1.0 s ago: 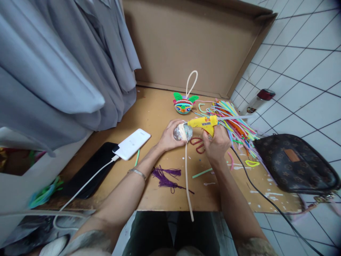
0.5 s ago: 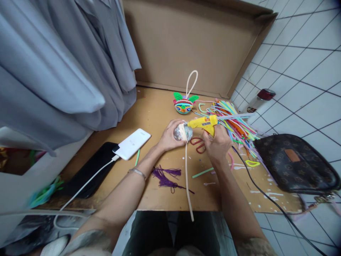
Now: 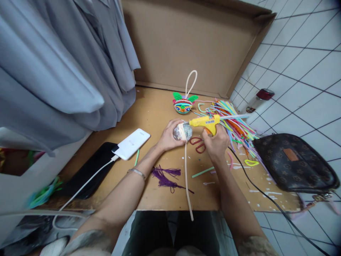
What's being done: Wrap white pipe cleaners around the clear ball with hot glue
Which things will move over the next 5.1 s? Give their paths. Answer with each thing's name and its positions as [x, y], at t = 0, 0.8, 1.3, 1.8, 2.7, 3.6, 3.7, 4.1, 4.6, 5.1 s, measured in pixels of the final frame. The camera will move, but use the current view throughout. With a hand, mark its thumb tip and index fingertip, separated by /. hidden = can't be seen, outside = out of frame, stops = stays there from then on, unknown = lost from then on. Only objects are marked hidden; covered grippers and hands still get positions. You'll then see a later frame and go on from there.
yellow hot glue gun: [207, 123] [205, 130] [208, 133] stops
white pipe cleaner: [186, 180] [187, 176] [204, 176] [203, 157] [198, 180] [204, 185] stops
left hand: [184, 141]/[184, 123] [181, 135]/[176, 118] [181, 137]/[179, 120] [185, 142]/[184, 123] [185, 141]/[184, 124] [184, 142]/[185, 125] [184, 141]/[185, 125] [185, 142]/[186, 125] [186, 143]/[186, 125] [190, 149]/[187, 125]
right hand: [206, 129]/[209, 127] [209, 133]/[211, 132] [190, 145]/[190, 145] [199, 130]/[199, 128] [189, 139]/[183, 135] stops

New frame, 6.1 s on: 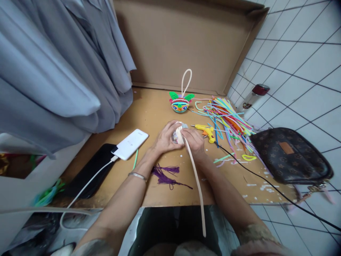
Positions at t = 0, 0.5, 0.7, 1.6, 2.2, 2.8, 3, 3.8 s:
yellow hot glue gun: [206, 130] [206, 130] [202, 127] [202, 116] [196, 118] stops
white pipe cleaner: [197, 179] [185, 170] [176, 174] [147, 164] [153, 168] [153, 168] [149, 169] [155, 173]
left hand: [183, 145]/[182, 126] [182, 143]/[180, 125] [182, 141]/[176, 123] [180, 138]/[174, 121] [181, 140]/[176, 122] stops
right hand: [184, 137]/[178, 133] [186, 134]/[181, 129] [198, 127]/[201, 125] [201, 125]/[206, 118] [197, 126]/[201, 120] stops

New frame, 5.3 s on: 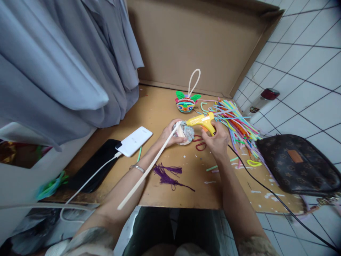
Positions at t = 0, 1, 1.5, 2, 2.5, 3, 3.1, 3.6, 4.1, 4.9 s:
white pipe cleaner: [151, 166] [152, 167] [152, 166] [156, 169] [156, 168] [158, 168] [156, 168] [157, 169] [161, 169] [160, 169]

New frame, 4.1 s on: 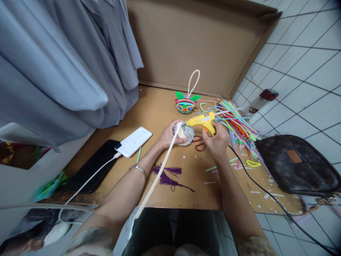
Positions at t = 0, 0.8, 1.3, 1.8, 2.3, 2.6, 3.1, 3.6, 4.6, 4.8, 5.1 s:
yellow hot glue gun: [202, 121] [203, 121] [209, 120] [206, 131] [209, 133] stops
white pipe cleaner: [161, 170] [160, 170] [160, 170] [168, 170] [191, 181] [211, 174] [218, 173] [214, 176] stops
right hand: [204, 130]/[208, 125] [204, 130]/[208, 125] [208, 128]/[213, 125] [204, 134]/[210, 134] [186, 138]/[181, 133] [191, 136]/[185, 133] [190, 136]/[184, 137] stops

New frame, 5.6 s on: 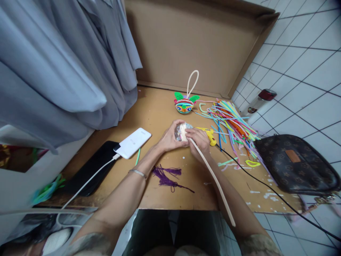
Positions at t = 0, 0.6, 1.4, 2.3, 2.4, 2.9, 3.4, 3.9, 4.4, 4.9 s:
clear plastic ball: [184, 133] [184, 134] [185, 136] [178, 129] [177, 127] [181, 131] [181, 132] [181, 132] [179, 131] [181, 136]
white pipe cleaner: [215, 176] [214, 176] [215, 175] [145, 129] [135, 122] [131, 121] [131, 121] [136, 117] [133, 123] [141, 153]
right hand: [189, 137]/[183, 138] [189, 137]/[184, 137] [190, 137]/[185, 137] [193, 133]/[196, 123] [191, 133]/[192, 125] [189, 133]/[186, 125] [189, 135]/[188, 133] [192, 135]/[189, 138] [196, 132]/[195, 136] [188, 134]/[185, 126]

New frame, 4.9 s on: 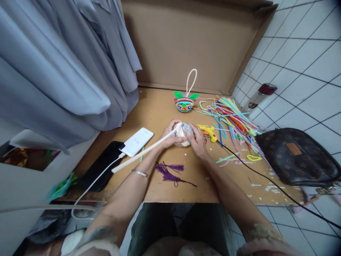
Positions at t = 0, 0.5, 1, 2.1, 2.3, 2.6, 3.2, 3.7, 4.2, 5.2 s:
yellow hot glue gun: [208, 130] [208, 130] [206, 129] [211, 116] [204, 118] [201, 120] stops
white pipe cleaner: [145, 151] [172, 162] [144, 147] [149, 130] [144, 139] [148, 136] [147, 139] [147, 136] [148, 136] [153, 136]
left hand: [186, 140]/[181, 124] [185, 142]/[182, 125] [179, 132]/[174, 121] [181, 134]/[178, 124] stops
right hand: [188, 132]/[186, 124] [186, 136]/[177, 131] [203, 132]/[212, 132] [207, 125]/[212, 122] [201, 127]/[207, 122] [199, 128]/[205, 123] [198, 128]/[203, 123] [199, 129]/[202, 126] [199, 128]/[203, 124] [200, 129]/[203, 129]

